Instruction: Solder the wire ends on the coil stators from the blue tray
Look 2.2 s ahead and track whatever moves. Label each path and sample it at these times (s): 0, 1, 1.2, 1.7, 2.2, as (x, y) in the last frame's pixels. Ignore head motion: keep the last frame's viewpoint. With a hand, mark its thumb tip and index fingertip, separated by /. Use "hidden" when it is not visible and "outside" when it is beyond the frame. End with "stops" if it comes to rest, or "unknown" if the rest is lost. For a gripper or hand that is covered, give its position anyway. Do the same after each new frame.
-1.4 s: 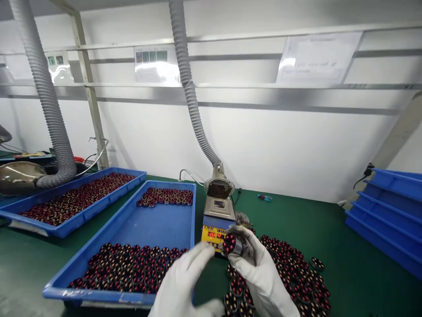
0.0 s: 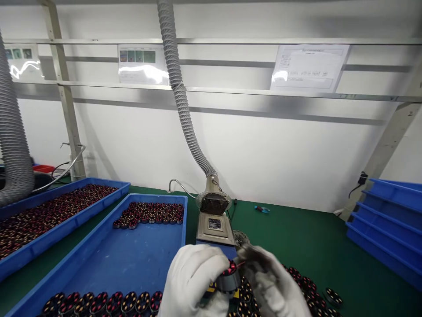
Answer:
round coil stator with red and gold windings: (228, 277) (222, 274) (226, 271) (219, 276) (216, 273)
left hand: (234, 289)/(229, 265) (207, 265)/(221, 273) (216, 279)/(217, 247) (211, 258)/(218, 267) (201, 254)/(206, 258)
right hand: (263, 276)/(253, 248) (230, 272)/(219, 255) (239, 268)/(223, 255) (222, 271)/(218, 256) (224, 268)/(218, 254)

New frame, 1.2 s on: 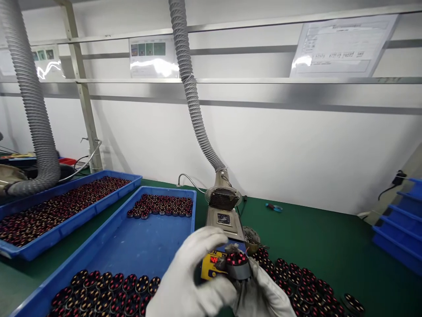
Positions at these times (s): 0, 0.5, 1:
round coil stator with red and gold windings: (238, 266) (231, 270) (227, 267)
left hand: (227, 273)/(229, 241) (222, 251)/(230, 261) (213, 247)/(218, 250)
right hand: (252, 264)/(235, 250) (233, 265)/(229, 250) (235, 263)/(229, 248)

